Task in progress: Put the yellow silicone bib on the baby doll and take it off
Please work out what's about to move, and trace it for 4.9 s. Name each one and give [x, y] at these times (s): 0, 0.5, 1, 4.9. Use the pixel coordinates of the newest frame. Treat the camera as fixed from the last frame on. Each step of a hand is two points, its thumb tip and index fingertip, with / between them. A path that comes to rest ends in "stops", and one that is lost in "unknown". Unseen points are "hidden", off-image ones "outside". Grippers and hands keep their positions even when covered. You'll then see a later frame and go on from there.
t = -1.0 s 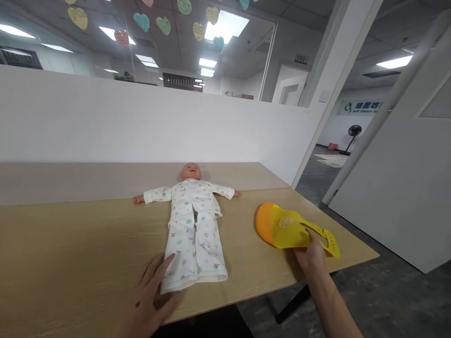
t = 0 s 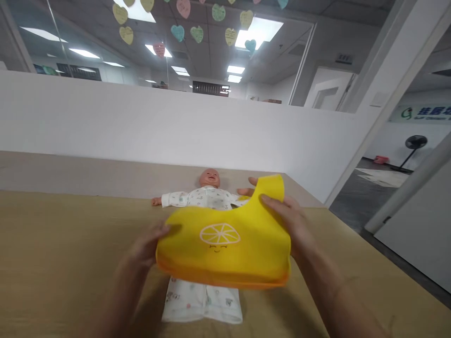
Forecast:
yellow silicone bib with orange pocket: [224, 244] [212, 190] [211, 199] [212, 210]
left hand: [176, 225]/[187, 227] [196, 176]/[201, 172] [200, 179]/[200, 178] [198, 180]/[197, 180]
right hand: [260, 194]/[252, 179] [231, 165]/[228, 158] [225, 179]/[223, 177] [212, 184]/[208, 186]

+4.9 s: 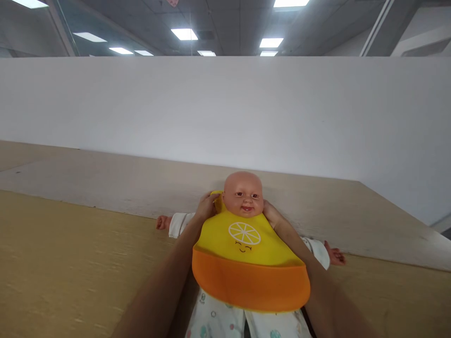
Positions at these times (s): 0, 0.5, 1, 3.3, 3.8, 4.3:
left hand: [223, 195]/[221, 194] [223, 196]/[221, 193] [226, 196]/[221, 195] [218, 195]/[213, 189] [223, 198]/[222, 191] [225, 197]/[228, 200]

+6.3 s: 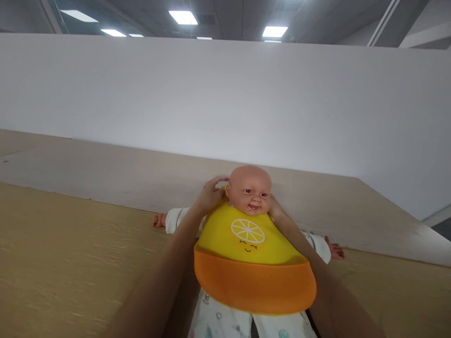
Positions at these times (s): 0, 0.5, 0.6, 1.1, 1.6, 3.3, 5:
yellow silicone bib with orange pocket: [249, 251] [245, 248] [244, 248] [244, 249] [244, 249] [241, 238] [245, 224]
left hand: [226, 194]/[228, 192] [228, 190]/[230, 186] [227, 191]/[231, 187] [227, 192]/[233, 187] [221, 189]/[231, 186] [226, 194]/[227, 197] [255, 258]/[259, 254]

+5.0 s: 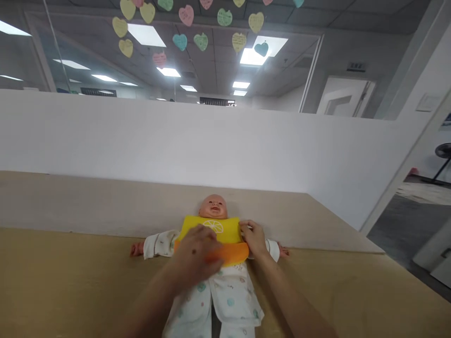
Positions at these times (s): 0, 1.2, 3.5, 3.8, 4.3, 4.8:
left hand: [217, 256]/[221, 253] [170, 315]/[174, 309] unknown

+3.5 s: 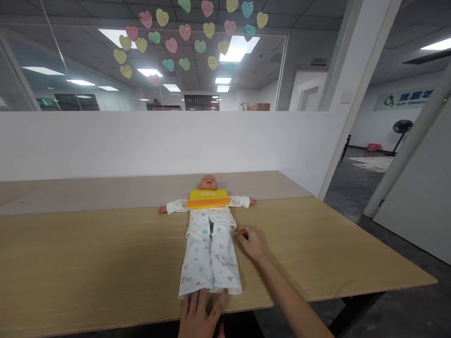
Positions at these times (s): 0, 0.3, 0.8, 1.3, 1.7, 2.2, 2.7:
yellow silicone bib with orange pocket: [208, 198] [208, 198] [208, 198] [208, 198] [208, 198] [210, 203] [210, 207]
right hand: [241, 237]/[236, 234] [241, 237]/[236, 235] [241, 237]/[237, 235] [240, 232]/[236, 231] [236, 196]/[234, 196] [221, 182]/[218, 186] [221, 182]/[217, 184]

